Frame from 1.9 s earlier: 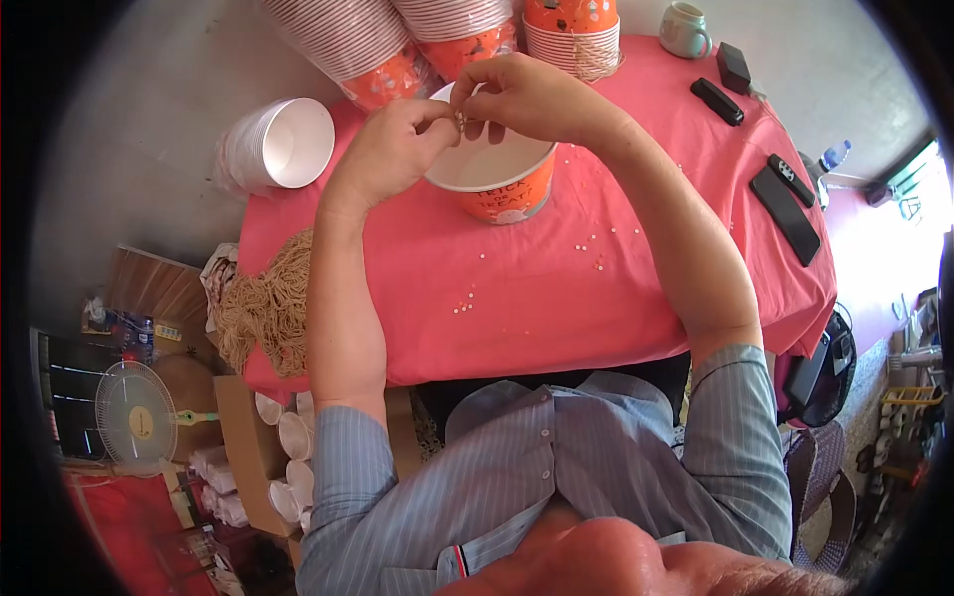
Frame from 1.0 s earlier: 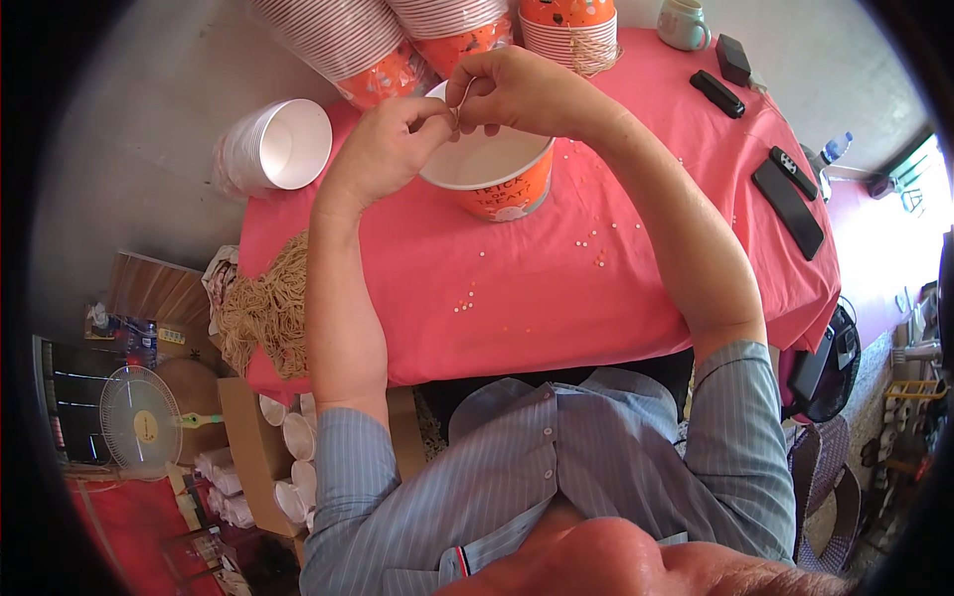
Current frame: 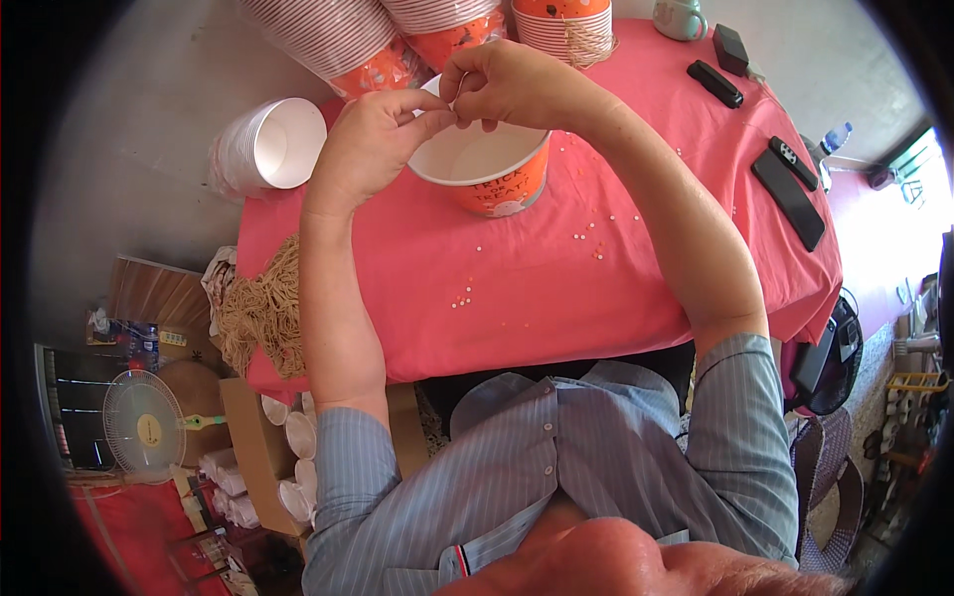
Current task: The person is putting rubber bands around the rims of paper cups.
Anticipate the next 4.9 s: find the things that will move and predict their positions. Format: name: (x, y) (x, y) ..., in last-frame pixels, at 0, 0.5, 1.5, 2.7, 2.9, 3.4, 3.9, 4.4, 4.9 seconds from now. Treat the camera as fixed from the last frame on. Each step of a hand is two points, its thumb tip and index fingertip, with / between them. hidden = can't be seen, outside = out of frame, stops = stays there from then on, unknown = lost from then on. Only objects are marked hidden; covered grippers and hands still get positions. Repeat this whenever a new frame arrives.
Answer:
orange Halloween paper bucket: (484, 153) (484, 153) (486, 162) (480, 149) (517, 108) (513, 129) (512, 129) (500, 105) (512, 104)
piece of tan twine: (458, 94) (452, 96) (450, 89) (449, 72) (435, 73) (442, 102) (444, 92) (462, 77) (470, 70)
left hand: (447, 117)/(447, 112) (435, 105)/(433, 106) (434, 97)/(438, 100) (429, 92)/(426, 91) (410, 91)/(409, 93) (434, 92)/(439, 88) (441, 98)/(444, 98) (449, 131)/(451, 124) (468, 124)/(469, 116)
right hand: (460, 112)/(453, 108) (459, 120)/(451, 106) (457, 117)/(447, 104) (481, 54)/(472, 44) (515, 10)/(514, 5) (449, 81)/(458, 90) (451, 72)/(458, 85) (470, 20)/(479, 37) (476, 4)/(480, 25)

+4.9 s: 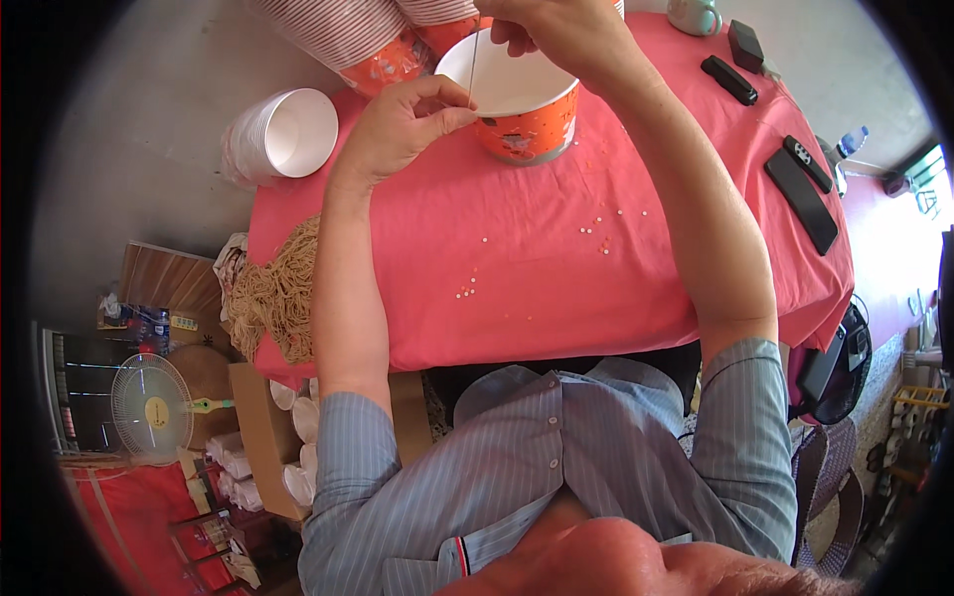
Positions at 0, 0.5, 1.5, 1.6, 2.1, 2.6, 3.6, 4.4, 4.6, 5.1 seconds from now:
orange Halloween paper bucket: (514, 97) (480, 93) (459, 96) (464, 101) (464, 103) (410, 134) outside outside outside outside
piece of tan twine: (474, 63) (472, 67) (472, 121) (476, 128) (471, 126) (393, 105) hidden hidden hidden hidden
left hand: (472, 117)/(473, 108) (405, 74)/(406, 70) (404, 140)/(401, 133) (403, 142)/(400, 136) (410, 137)/(402, 128) (325, 126)/(339, 124) (404, 133)/(402, 132) (406, 148)/(405, 146) stops
right hand: outside/(484, 18) (534, 79)/(524, 71) (533, 52)/(503, 43) (531, 54)/(503, 45) (530, 84)/(516, 82) (485, 161)/(459, 101) unknown

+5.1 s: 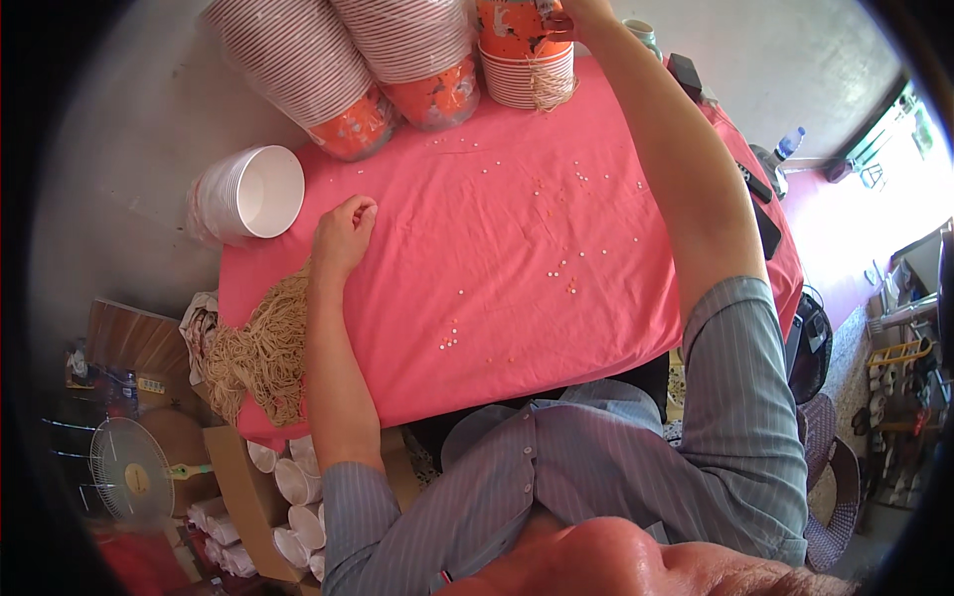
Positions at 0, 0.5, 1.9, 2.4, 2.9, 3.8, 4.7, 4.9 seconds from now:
orange Halloween paper bucket: (268, 191) (268, 191) (303, 202) (381, 195) (380, 195) (393, 198) stops
piece of tan twine: hidden hidden hidden hidden (265, 277) (393, 231) (432, 196) (442, 166)
left hand: (374, 207)/(370, 205) (378, 195)/(376, 193) (238, 236)/(233, 232) (236, 283)/(232, 286) (237, 263)/(246, 268) (421, 263)/(409, 246) (477, 259)/(464, 243) (412, 230)/(391, 210)
right hand: outside outside (305, 226)/(320, 208) (403, 219)/(394, 214) (409, 208)/(393, 205) (363, 191)/(360, 209) (391, 151)/(379, 151) (412, 117)/(396, 115)

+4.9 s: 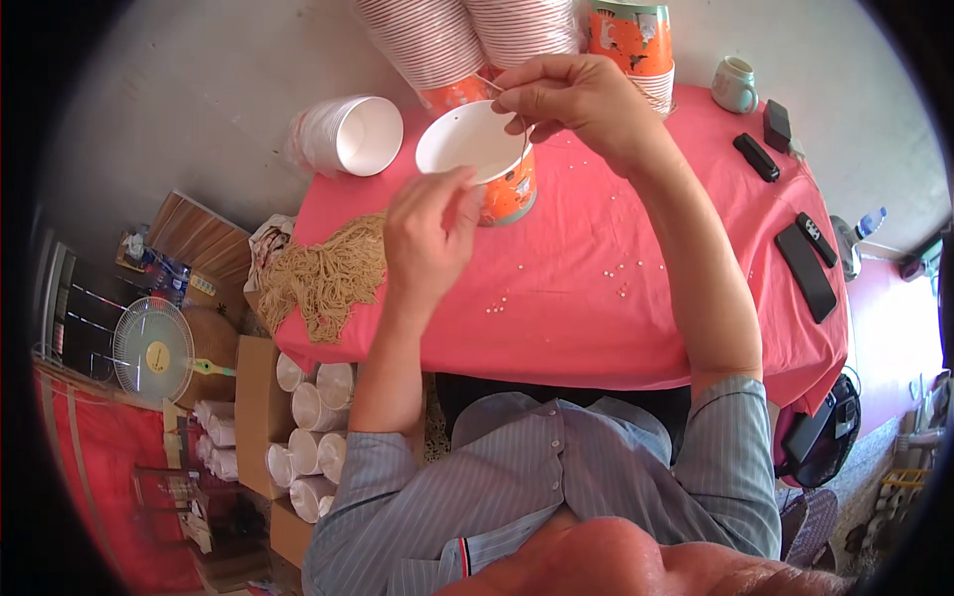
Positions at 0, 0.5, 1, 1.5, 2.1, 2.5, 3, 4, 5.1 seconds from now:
orange Halloween paper bucket: (481, 161) (476, 153) (476, 146) (467, 144) (464, 143) (450, 149) (454, 147) (467, 133) (464, 126)
piece of tan twine: (525, 145) (539, 128) (543, 219) (539, 219) (540, 221) (541, 220) (545, 218) (521, 187) (485, 154)
left hand: (487, 194)/(474, 173) (466, 185)/(460, 167) (456, 158)/(455, 158) (471, 166)/(467, 163) (479, 172)/(472, 168) (490, 168)/(484, 159) (488, 145)/(491, 142) (492, 173)/(492, 169) (478, 148)/(484, 152)
right hand: (506, 96)/(495, 93) (521, 85)/(520, 89) (496, 129)/(503, 128) (499, 136)/(502, 132) (505, 140)/(509, 137) (507, 143)/(509, 137) (508, 145)/(509, 139) (519, 129)/(517, 133) (511, 194)/(526, 203)

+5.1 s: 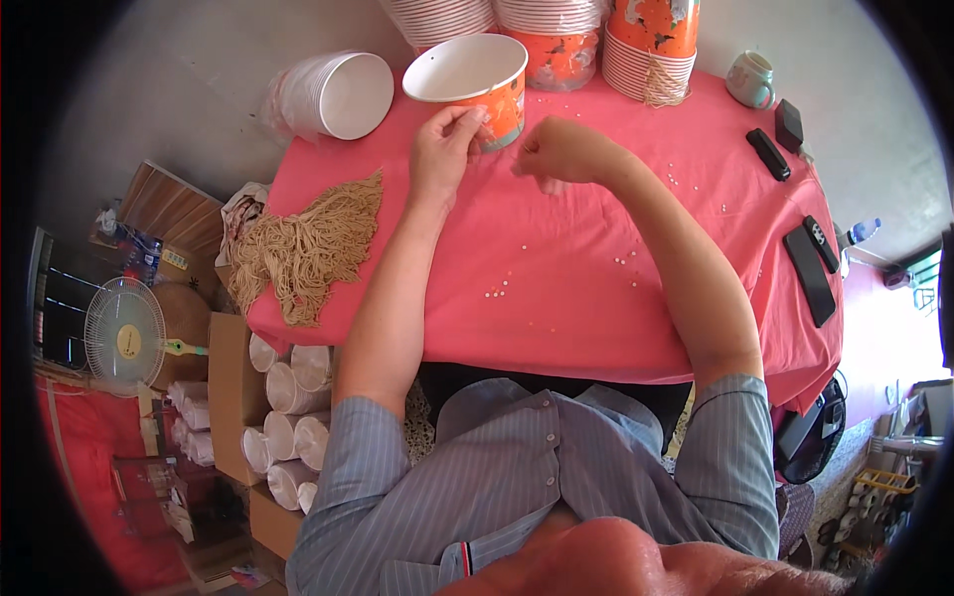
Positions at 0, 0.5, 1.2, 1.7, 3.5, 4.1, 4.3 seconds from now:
piece of tan twine: (490, 119) (503, 134) (496, 136) (497, 136) (502, 119) (519, 122) (520, 121)
left hand: (483, 111)/(489, 117) (507, 131)/(518, 139) (487, 120)/(500, 119) (489, 118)/(500, 120) (498, 123)/(507, 128) (498, 137)/(501, 142) (495, 135)/(499, 142)
right hand: (516, 165)/(532, 177) (499, 197)/(507, 193) (519, 111)/(507, 125) (515, 101)/(513, 103) (541, 122)/(538, 141) (544, 117)/(532, 120) (556, 112)/(540, 115)

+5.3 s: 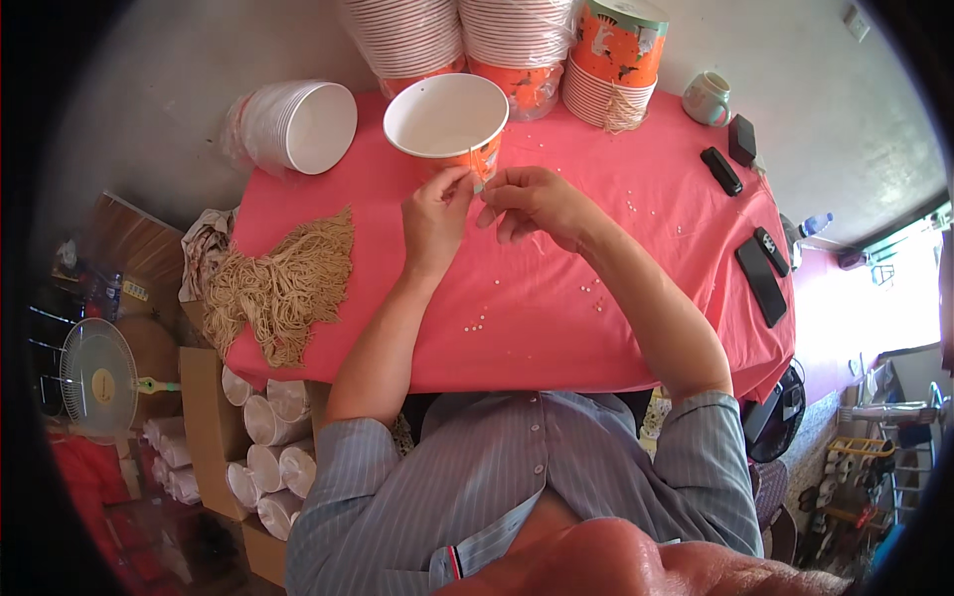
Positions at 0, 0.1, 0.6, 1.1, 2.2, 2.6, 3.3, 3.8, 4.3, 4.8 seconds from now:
piece of tan twine: (475, 170) (481, 174) (493, 163) (481, 161) (495, 198) (501, 200) (505, 207) (502, 207) (496, 208) (479, 175)
left hand: (471, 177)/(470, 171) (473, 176)/(474, 172) (480, 175)/(486, 172) (480, 178)/(480, 171) (477, 182)/(471, 178) (475, 177)/(473, 166) (483, 177)/(487, 189) (483, 177)/(486, 186) (475, 176)/(481, 190) (472, 178)/(478, 189)
right hand: (488, 188)/(482, 198) (490, 192)/(482, 204) (512, 154)/(498, 165) (488, 161)/(488, 155) (491, 170)/(477, 158) (493, 168)/(477, 161) (490, 175)/(482, 169) (499, 172)/(475, 151) (501, 164)/(488, 145) (501, 174)/(481, 180)

